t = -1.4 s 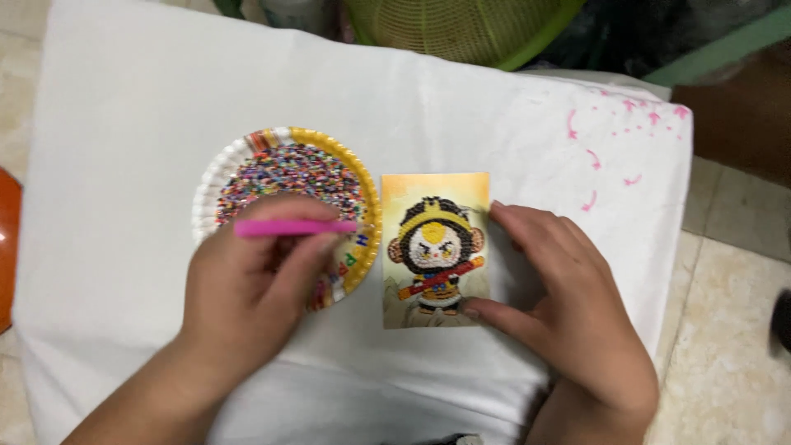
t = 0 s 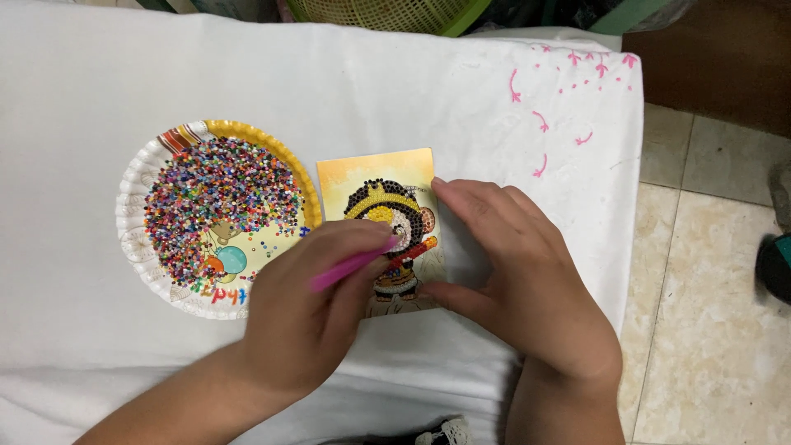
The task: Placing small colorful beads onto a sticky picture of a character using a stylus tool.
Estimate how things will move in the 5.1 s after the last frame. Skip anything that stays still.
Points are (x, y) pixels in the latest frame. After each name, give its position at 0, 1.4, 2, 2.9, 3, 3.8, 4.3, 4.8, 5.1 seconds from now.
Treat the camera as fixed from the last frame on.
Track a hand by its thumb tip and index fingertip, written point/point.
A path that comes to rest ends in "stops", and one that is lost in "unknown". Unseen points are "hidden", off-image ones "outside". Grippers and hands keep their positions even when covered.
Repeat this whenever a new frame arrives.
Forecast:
pink stylus pen: (352, 265) (133, 183) (136, 178) (148, 185) (189, 202) (208, 212) (210, 228) (201, 226) (275, 247)
left hand: (373, 260)/(389, 240) (172, 183)/(178, 180) (171, 179)/(182, 177) (184, 189)/(190, 187) (222, 211)/(223, 214) (244, 228)/(236, 236) (243, 236)/(237, 245) (241, 237)/(233, 237) (316, 256)/(318, 246)

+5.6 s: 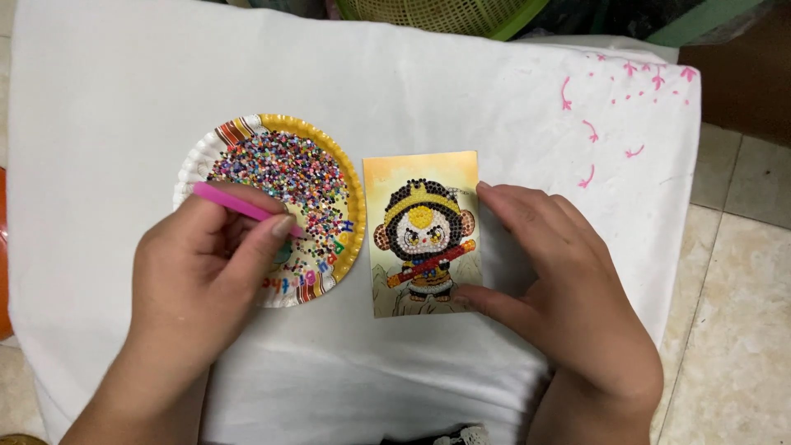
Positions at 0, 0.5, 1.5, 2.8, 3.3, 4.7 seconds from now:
pink stylus pen: (248, 209) (249, 205) (419, 225) (420, 217) (427, 221) (233, 209)
left hand: (286, 222)/(284, 216) (283, 216)/(283, 216) (441, 232)/(432, 233) (444, 227)/(436, 225) (447, 227)/(441, 228) (260, 217)/(270, 212)

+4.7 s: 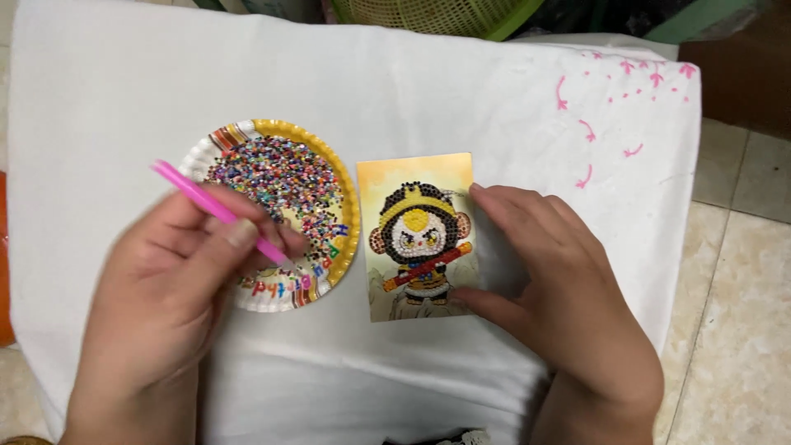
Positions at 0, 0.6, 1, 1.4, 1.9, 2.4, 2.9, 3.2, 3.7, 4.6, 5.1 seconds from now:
pink stylus pen: (224, 214) (202, 203) (246, 223) (252, 226) (240, 229) (416, 224) (422, 221) (411, 222) (214, 228) (243, 237) (243, 236)
left hand: (251, 222)/(261, 216) (235, 209)/(235, 196) (286, 232)/(283, 229) (290, 235)/(286, 232) (283, 234)/(279, 234) (434, 231)/(431, 233) (439, 227)/(438, 224) (435, 229)/(434, 226) (256, 224)/(250, 217) (288, 242)/(282, 233) (280, 238)/(276, 233)

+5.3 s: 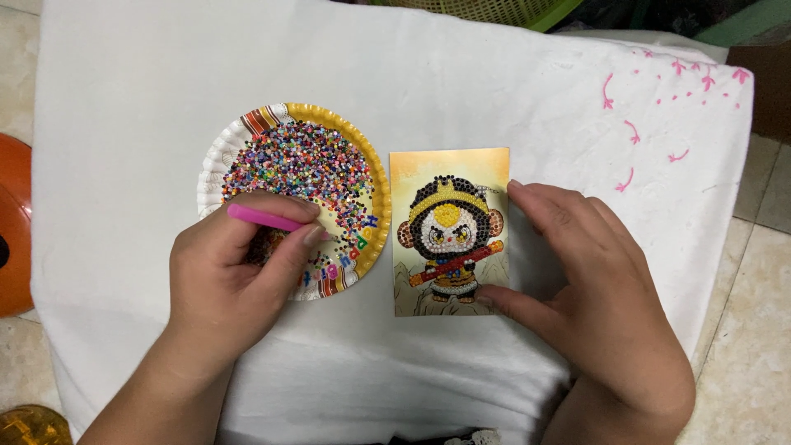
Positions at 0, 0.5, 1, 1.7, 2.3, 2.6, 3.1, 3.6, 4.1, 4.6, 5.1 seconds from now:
pink stylus pen: (272, 220) (272, 222) (460, 222) (464, 208) (262, 163) (255, 241) (264, 196) (220, 175) (205, 169) (221, 176) (246, 188)
left hand: (316, 227)/(307, 220) (311, 227)/(305, 217) (484, 232)/(477, 233) (487, 221)/(478, 222) (329, 172)/(310, 146) (275, 246)/(286, 264) (291, 197)/(293, 198) (251, 169)/(258, 174) (237, 170)/(238, 161) (250, 175)/(256, 183) (287, 189)/(281, 182)

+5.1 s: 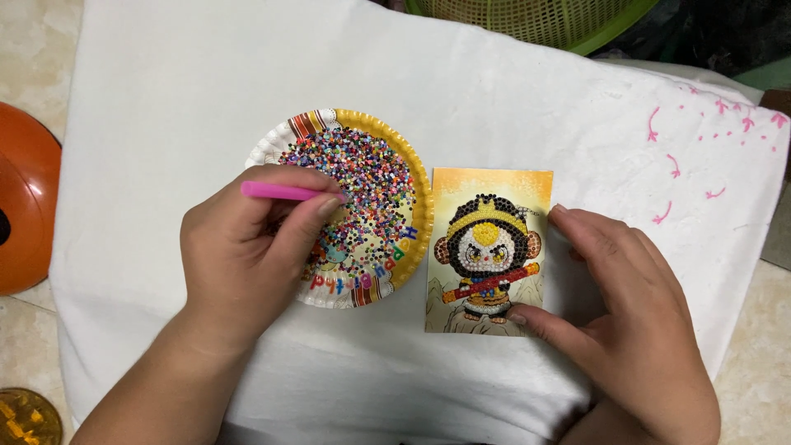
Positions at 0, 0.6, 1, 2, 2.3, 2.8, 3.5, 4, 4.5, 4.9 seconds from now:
pink stylus pen: (293, 193) (285, 193) (493, 252) (505, 239) (327, 185) (272, 198) (286, 202) (284, 202) (293, 206) (286, 205)
left hand: (333, 197)/(328, 189) (322, 195)/(322, 188) (515, 265)/(515, 256) (528, 249)/(529, 243) (371, 201)/(369, 184) (301, 200)/(313, 190) (325, 213)/(322, 212) (330, 211)/(324, 213) stops

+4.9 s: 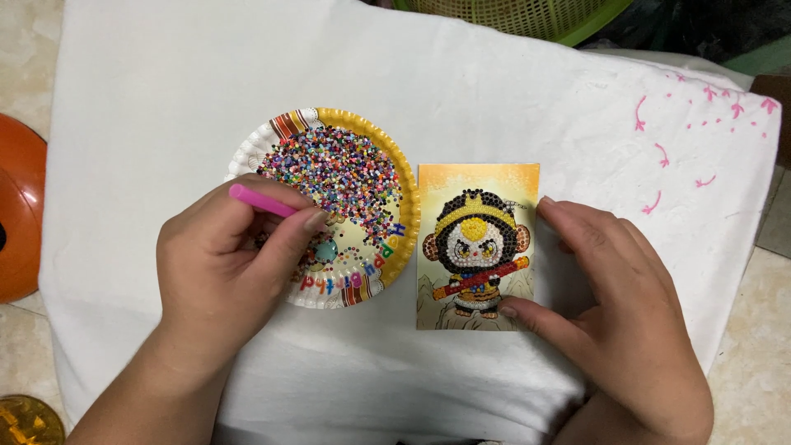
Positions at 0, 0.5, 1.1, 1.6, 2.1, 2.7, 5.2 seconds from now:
pink stylus pen: (268, 204) (283, 209) (251, 198) (292, 223) (283, 218) (474, 241) hidden
left hand: (316, 208)/(308, 216) (326, 221)/(317, 228) (278, 199)/(289, 205) (330, 236)/(323, 238) (326, 233)/(320, 231) (502, 257)/(496, 252) (205, 118)/(209, 122)

